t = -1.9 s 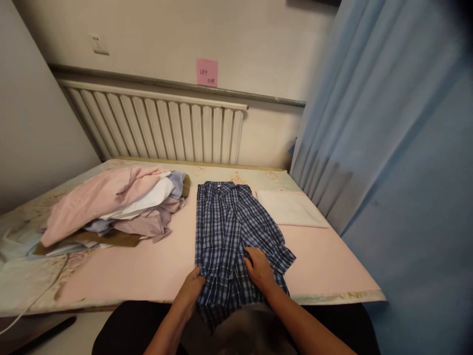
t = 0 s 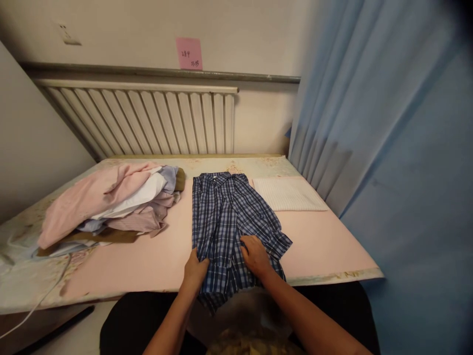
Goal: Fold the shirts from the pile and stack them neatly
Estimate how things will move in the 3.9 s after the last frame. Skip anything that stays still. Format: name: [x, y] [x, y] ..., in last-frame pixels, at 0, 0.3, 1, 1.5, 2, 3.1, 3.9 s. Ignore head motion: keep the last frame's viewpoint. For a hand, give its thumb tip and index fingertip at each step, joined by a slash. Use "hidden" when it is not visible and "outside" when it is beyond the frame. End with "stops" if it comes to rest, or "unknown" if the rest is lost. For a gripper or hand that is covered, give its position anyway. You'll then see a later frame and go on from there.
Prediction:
left hand: [207, 258]/[202, 247] [208, 261]/[208, 256] [209, 258]/[209, 255] [206, 257]/[206, 255] [200, 244]/[199, 245] [203, 247]/[202, 249] [201, 248]/[202, 250]
right hand: [244, 247]/[239, 240] [244, 246]/[239, 240] [243, 245]/[238, 239] [216, 262]/[209, 252] stops

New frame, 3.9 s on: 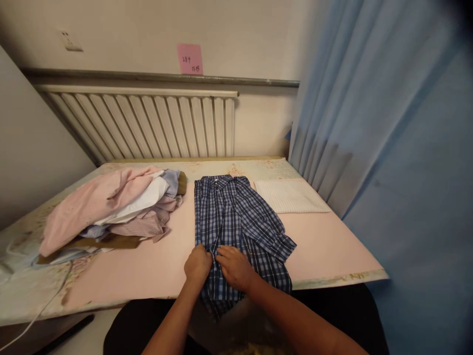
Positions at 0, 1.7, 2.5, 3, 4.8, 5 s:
blue plaid shirt: [234, 234] [235, 237] [233, 237] [228, 236] [222, 220] [221, 220]
left hand: [206, 253]/[206, 254] [203, 287]/[199, 295] [195, 296]/[193, 297] [180, 293]/[178, 280] unknown
right hand: [222, 264]/[215, 258] [289, 266]/[285, 261] [282, 291]/[278, 281] [275, 282]/[269, 274] [202, 192]/[202, 188] [199, 196]/[201, 189]

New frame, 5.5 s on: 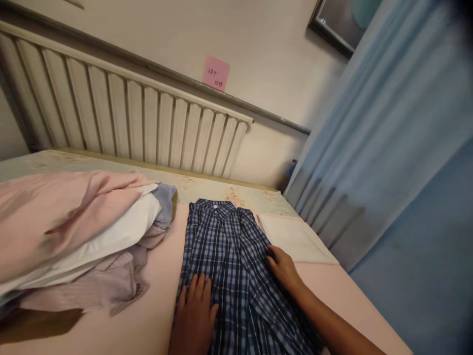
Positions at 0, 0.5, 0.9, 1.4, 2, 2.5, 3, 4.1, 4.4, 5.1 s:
blue plaid shirt: [233, 278] [238, 286] [236, 289] [231, 287] [230, 288] [225, 292] [223, 278] [220, 274] [219, 276] [219, 281]
left hand: [210, 303]/[210, 281] [211, 303]/[210, 280] [210, 301]/[209, 281] [212, 296]/[216, 280] [209, 284]/[209, 278] [165, 265]/[180, 257] [182, 275]/[181, 266] unknown
right hand: [269, 258]/[266, 247] [303, 300]/[307, 304] [319, 224]/[317, 226] [300, 169]/[300, 171] [243, 147]/[241, 151] [184, 213]/[185, 217] [215, 236]/[210, 238] [223, 218]/[219, 211] [247, 235]/[243, 235] [270, 318]/[262, 312]

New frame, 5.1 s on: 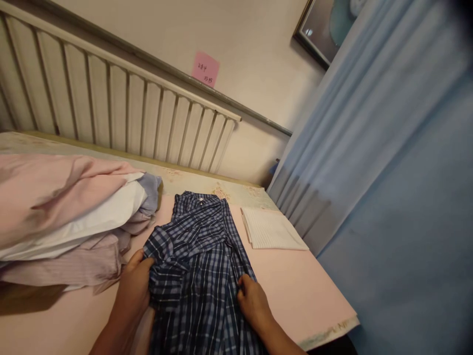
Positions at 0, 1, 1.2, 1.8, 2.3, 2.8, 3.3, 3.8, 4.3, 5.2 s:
blue plaid shirt: [201, 261] [204, 264] [205, 268] [217, 281] [217, 282] [215, 280] [219, 282] [211, 271] [210, 261] [209, 258]
left hand: [158, 259]/[158, 249] [155, 255]/[151, 254] [153, 266]/[140, 257] outside outside outside outside [229, 259]/[228, 252] [210, 236]/[209, 237] [243, 248]/[236, 235]
right hand: [246, 292]/[239, 287] [263, 286]/[259, 285] [280, 294]/[279, 299] outside outside outside [260, 304]/[254, 284] [248, 306]/[245, 279] [250, 304]/[246, 275] [248, 304]/[241, 276]

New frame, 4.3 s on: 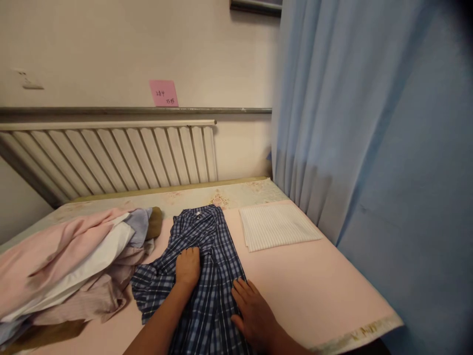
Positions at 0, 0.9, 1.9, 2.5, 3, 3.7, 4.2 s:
blue plaid shirt: [200, 279] [199, 276] [200, 284] [196, 297] [194, 303] stops
left hand: [194, 256]/[197, 256] [236, 257]/[230, 245] [237, 267]/[235, 253] [238, 314]/[237, 292] [237, 331]/[239, 303] stops
right hand: [237, 319]/[230, 290] [238, 318]/[229, 291] [238, 317]/[229, 293] [247, 302]/[238, 289] [264, 352]/[249, 328] outside outside

